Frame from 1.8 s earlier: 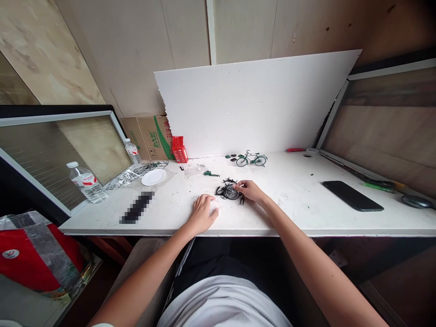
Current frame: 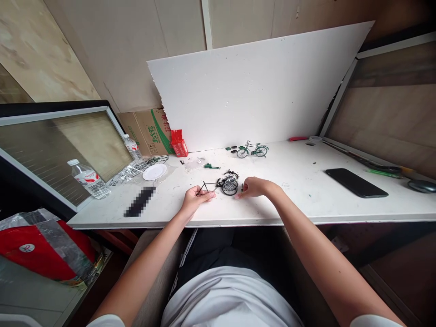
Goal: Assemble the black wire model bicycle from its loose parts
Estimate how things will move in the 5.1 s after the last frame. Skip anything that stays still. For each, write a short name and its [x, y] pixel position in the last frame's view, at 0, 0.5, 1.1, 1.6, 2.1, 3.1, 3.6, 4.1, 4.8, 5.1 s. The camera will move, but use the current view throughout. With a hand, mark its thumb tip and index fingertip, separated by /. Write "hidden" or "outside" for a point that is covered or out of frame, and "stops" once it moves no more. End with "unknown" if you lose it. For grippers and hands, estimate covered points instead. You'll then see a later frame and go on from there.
black wire bicycle frame: [208, 187] [206, 186] [203, 182] [203, 182] [203, 182] [202, 181] [201, 184] stops
small black bicycle fork: [243, 187] [243, 182] [215, 186] [215, 186] [215, 185] [214, 188] [213, 189] [211, 189] [212, 193] [213, 192]
left hand: [214, 193]/[201, 195] [212, 191]/[202, 187] [203, 186]/[202, 185] [204, 186]/[203, 185] [204, 186]/[204, 186] [204, 186]/[208, 185] [203, 186]/[204, 185] [201, 185]/[206, 186] [211, 193]/[207, 189] [213, 196]/[207, 189]
right hand: [237, 199]/[247, 194] [245, 188]/[248, 190] [220, 192]/[221, 195] [221, 192]/[222, 195] [220, 191]/[221, 194] [215, 193]/[216, 194] [213, 197]/[214, 198] [212, 197]/[213, 196] [210, 203]/[215, 199] [211, 203]/[216, 199]

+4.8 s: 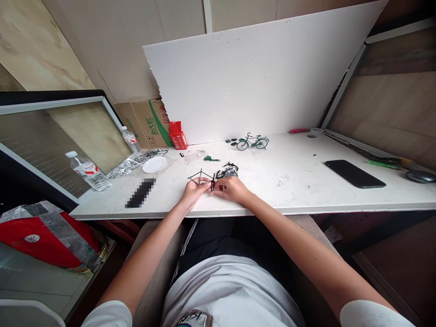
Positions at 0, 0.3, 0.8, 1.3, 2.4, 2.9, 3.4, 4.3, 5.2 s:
black spoked model wheel: hidden hidden hidden [230, 178] [231, 177] [231, 174] [249, 169] stops
left hand: [211, 183]/[208, 181] [214, 187]/[207, 181] stops
right hand: [211, 194]/[216, 190] [211, 194]/[216, 190] [209, 199]/[217, 193] [239, 157]/[234, 160] [224, 185]/[228, 171] [229, 173]/[230, 167] [256, 165]/[258, 162] [226, 180]/[229, 166] [226, 181]/[226, 171]

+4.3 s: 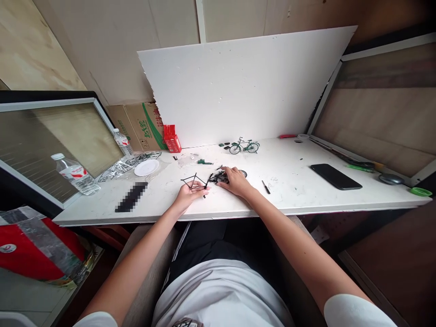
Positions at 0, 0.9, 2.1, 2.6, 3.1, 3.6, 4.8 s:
right hand: [218, 183]/[221, 169] [218, 184]/[218, 174] [230, 171]/[225, 168] [217, 171]/[218, 173] [216, 170]/[217, 172] [209, 168]/[211, 168] [207, 181]/[207, 179]

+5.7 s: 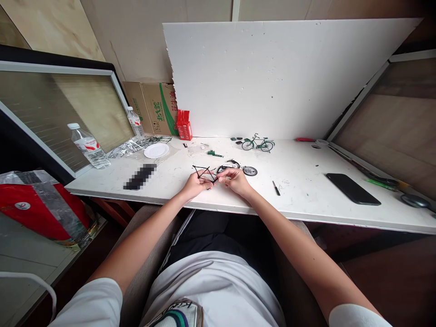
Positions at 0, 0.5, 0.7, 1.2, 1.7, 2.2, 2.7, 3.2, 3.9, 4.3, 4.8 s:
black wire bicycle frame: [205, 174] [205, 174] [205, 174] [204, 174] [205, 167] [205, 165] [200, 165] [196, 165] [198, 164] [197, 165] [200, 168]
left hand: [216, 185]/[213, 174] [215, 185]/[210, 174] [215, 185]/[210, 174] [215, 186]/[211, 174] [214, 179]/[211, 174] [212, 172]/[209, 174] [204, 170]/[205, 174] [203, 170]/[207, 173] [206, 169]/[207, 173] [206, 169]/[207, 173] [204, 174]/[205, 177]
right hand: [217, 179]/[218, 178] [214, 180]/[218, 181] [215, 181]/[218, 182] [216, 180]/[217, 183] [217, 174]/[219, 174] [217, 174]/[217, 172] [213, 177]/[212, 175] [212, 174]/[211, 174] [208, 176]/[210, 181] [208, 177]/[209, 179] [202, 186]/[205, 178]

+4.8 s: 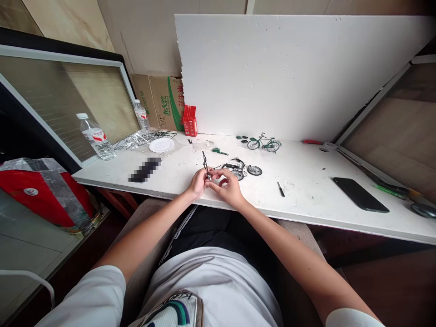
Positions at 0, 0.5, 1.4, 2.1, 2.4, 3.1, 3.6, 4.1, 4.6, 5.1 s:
black wire bicycle frame: [206, 164] [204, 164] [194, 170] [189, 172] stops
tiny black pedal piece: hidden hidden hidden hidden [236, 159] [234, 160] [236, 159] [227, 164] [224, 171] [221, 173]
left hand: [209, 171]/[209, 173] [208, 168]/[210, 172] [192, 169]/[191, 173] [219, 178]/[219, 176] [220, 177]/[219, 178] [221, 179]/[220, 180] [221, 178]/[219, 180] [216, 174]/[216, 173] stops
right hand: [207, 182]/[210, 174] [220, 176]/[215, 165] unknown

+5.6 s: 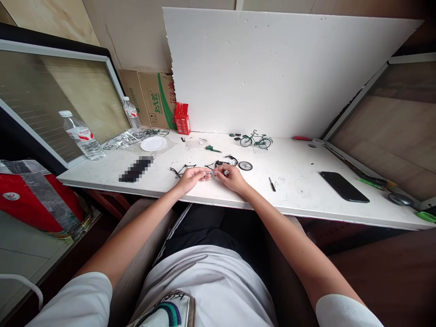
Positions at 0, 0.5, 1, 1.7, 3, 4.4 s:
right hand: [215, 171]/[214, 174] [215, 172]/[213, 173] [214, 171]/[213, 172] [214, 172]/[212, 175] [216, 169]/[214, 177] [243, 166]/[236, 158]

